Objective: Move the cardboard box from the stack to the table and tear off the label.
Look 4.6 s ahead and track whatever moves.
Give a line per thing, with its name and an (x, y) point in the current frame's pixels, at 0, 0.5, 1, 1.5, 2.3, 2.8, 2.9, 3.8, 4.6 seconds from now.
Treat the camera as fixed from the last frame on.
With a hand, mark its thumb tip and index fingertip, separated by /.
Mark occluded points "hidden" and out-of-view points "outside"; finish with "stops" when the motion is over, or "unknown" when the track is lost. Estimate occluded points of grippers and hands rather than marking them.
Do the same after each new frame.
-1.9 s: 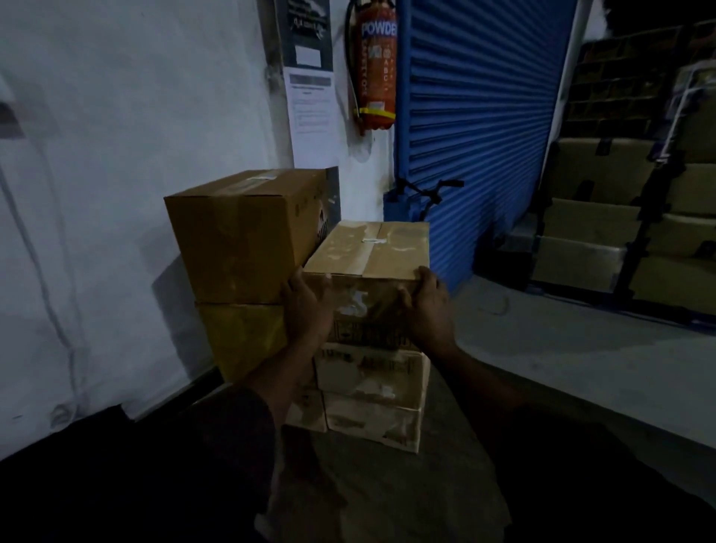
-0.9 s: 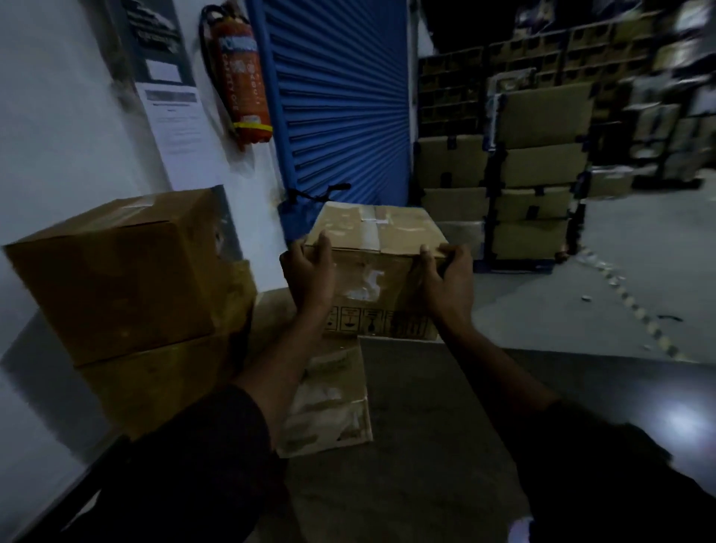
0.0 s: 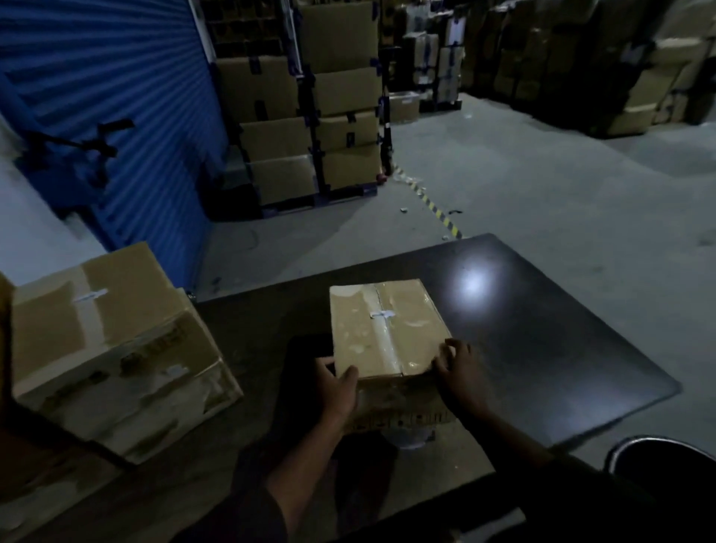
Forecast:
tan cardboard box with shiny tape: (389, 347) (401, 346) (401, 346) (401, 346) (401, 346) (401, 346) (401, 346) (400, 343) (422, 353)
left hand: (353, 369)/(338, 363) (393, 347)/(382, 331) (396, 340)/(392, 329) (392, 336)/(386, 336) (388, 334)/(387, 333) (388, 334)/(387, 334) (389, 334)/(386, 335) (367, 309)/(339, 293) (401, 339)/(393, 332)
right hand: (437, 355)/(445, 341) (419, 352)/(415, 340) (408, 336)/(403, 325) (403, 335)/(405, 326) (400, 334)/(403, 321) (398, 334)/(399, 318) (399, 332)/(400, 320) (441, 346)/(439, 331) (417, 342)/(417, 332)

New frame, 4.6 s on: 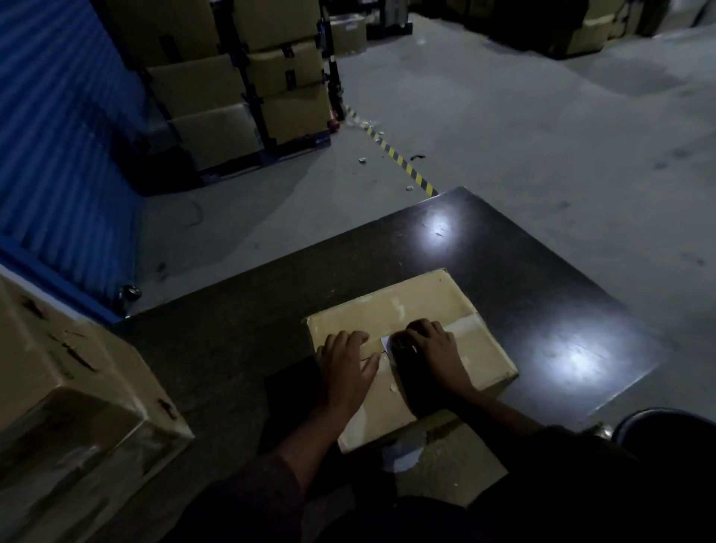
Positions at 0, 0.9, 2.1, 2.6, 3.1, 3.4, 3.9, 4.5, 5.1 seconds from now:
tan cardboard box with shiny tape: (405, 360) (403, 360) (405, 361) (381, 364) stops
left hand: (378, 355)/(368, 344) (377, 353)/(377, 344) (367, 332)/(338, 302) (347, 362)/(307, 361) (365, 357)/(351, 351) (365, 356)/(354, 353) (356, 357)/(348, 358) stops
right hand: (398, 354)/(396, 339) (392, 351)/(392, 337) (432, 384)/(433, 360) (404, 311)/(395, 301) (404, 358)/(403, 344) (400, 359)/(397, 347) (400, 350)/(396, 345) (395, 351)/(396, 347) (392, 349)/(397, 348)

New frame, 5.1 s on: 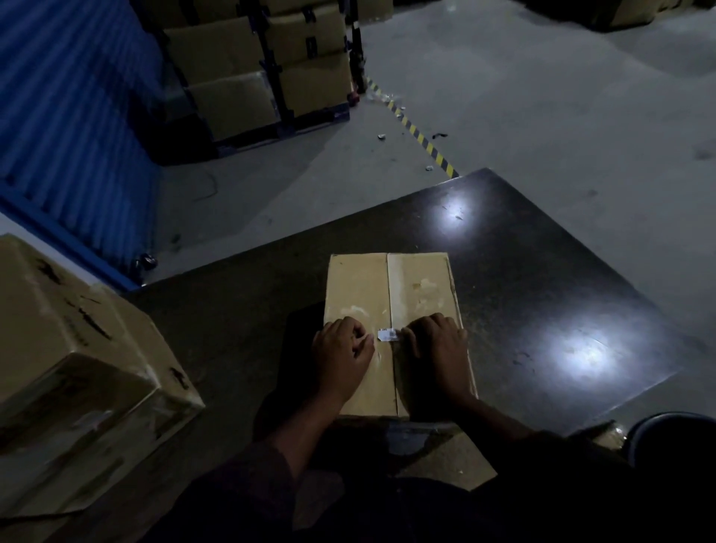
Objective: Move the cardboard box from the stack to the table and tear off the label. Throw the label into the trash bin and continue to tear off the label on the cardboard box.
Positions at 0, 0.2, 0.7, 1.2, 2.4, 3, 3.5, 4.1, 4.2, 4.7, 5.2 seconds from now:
tan cardboard box with shiny tape: (395, 348) (396, 348) (395, 348) (395, 348) (373, 335) (373, 335) (373, 335) (373, 335) (373, 335) (387, 340) (392, 341)
small white barcode label: (388, 335) (387, 335) (387, 336) (386, 340) (687, 449) outside hidden hidden hidden hidden hidden
left hand: (370, 338)/(361, 341) (370, 336)/(360, 341) (370, 338)/(361, 340) (366, 340)/(360, 341) (605, 437)/(597, 421) outside outside (572, 358)/(569, 355) (519, 344)/(518, 342) (393, 356)/(385, 347) (387, 358)/(383, 345)
right hand: (405, 335)/(410, 334) (399, 338)/(405, 332) (398, 334)/(404, 317) (400, 340)/(399, 337) (659, 443)/(667, 448) outside outside (566, 367)/(552, 364) (528, 366)/(513, 355) (405, 351)/(399, 329) (386, 342)/(389, 326)

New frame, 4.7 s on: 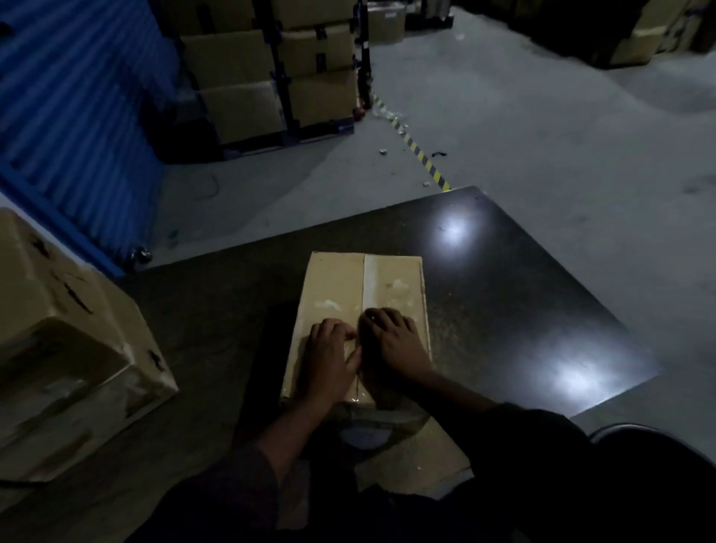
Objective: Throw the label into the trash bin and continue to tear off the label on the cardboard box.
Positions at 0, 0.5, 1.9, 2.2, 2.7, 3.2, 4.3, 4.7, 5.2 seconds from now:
tan cardboard box with shiny tape: (360, 338) (364, 338) (464, 251) (472, 213) (477, 203) (493, 191) (463, 210) stops
tan cardboard box with torn patches: (50, 319) (50, 319) hidden hidden hidden hidden (5, 328) (26, 319) (179, 242)
left hand: (359, 349)/(352, 340) (353, 351)/(351, 338) (480, 273)/(428, 247) (489, 229)/(444, 205) (481, 220)/(448, 186) (466, 189)/(448, 166) outside outside (88, 309)/(12, 313)
right hand: (370, 344)/(368, 325) (352, 334)/(359, 321) (525, 252)/(543, 242) (526, 206)/(540, 202) (498, 214)/(499, 199) (468, 198)/(469, 175) outside/(14, 285) outside/(39, 305) (199, 251)/(217, 230)

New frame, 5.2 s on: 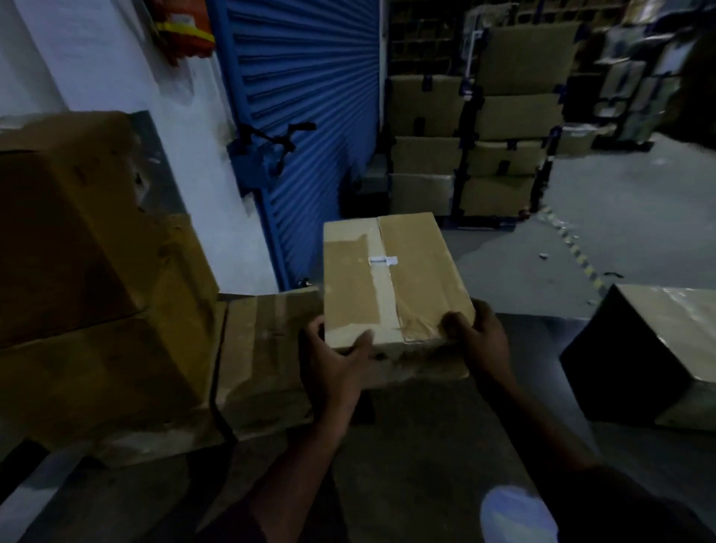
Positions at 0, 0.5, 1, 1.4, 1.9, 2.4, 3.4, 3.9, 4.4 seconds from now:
tan cardboard box with torn patches: (392, 293) (520, 426) (545, 449) (536, 446) (534, 445) (533, 444) (535, 445) (539, 448) (518, 453)
left hand: (374, 330)/(325, 315) (533, 497)/(479, 476) (568, 474)/(557, 488) (519, 450)/(511, 440) (518, 443)/(505, 435) (517, 442)/(502, 436) (519, 441)/(503, 435) (493, 412)/(470, 382) (472, 459)/(435, 420)
right hand: (451, 314)/(463, 300) (603, 432)/(602, 416) (562, 462)/(551, 447) (526, 439)/(529, 423) (522, 440)/(524, 417) (521, 441)/(527, 421) (520, 440)/(522, 423) (569, 462)/(574, 456) (563, 434)/(563, 419)

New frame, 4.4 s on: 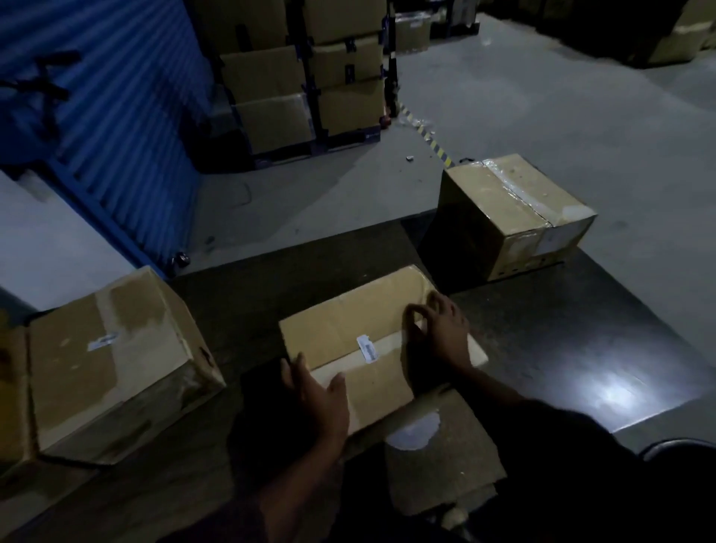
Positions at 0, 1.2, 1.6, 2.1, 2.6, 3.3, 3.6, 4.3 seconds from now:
left hand: (340, 377)/(301, 357) (362, 358)/(348, 341) (346, 337)/(317, 314) (347, 378)/(307, 377) (372, 362)/(358, 355) stops
right hand: (410, 323)/(410, 309) (366, 353)/(369, 346) (405, 369)/(430, 356) (403, 347)/(401, 325) (402, 366)/(395, 349) (394, 356)/(396, 344) (393, 353)/(393, 347) (393, 356)/(392, 353)

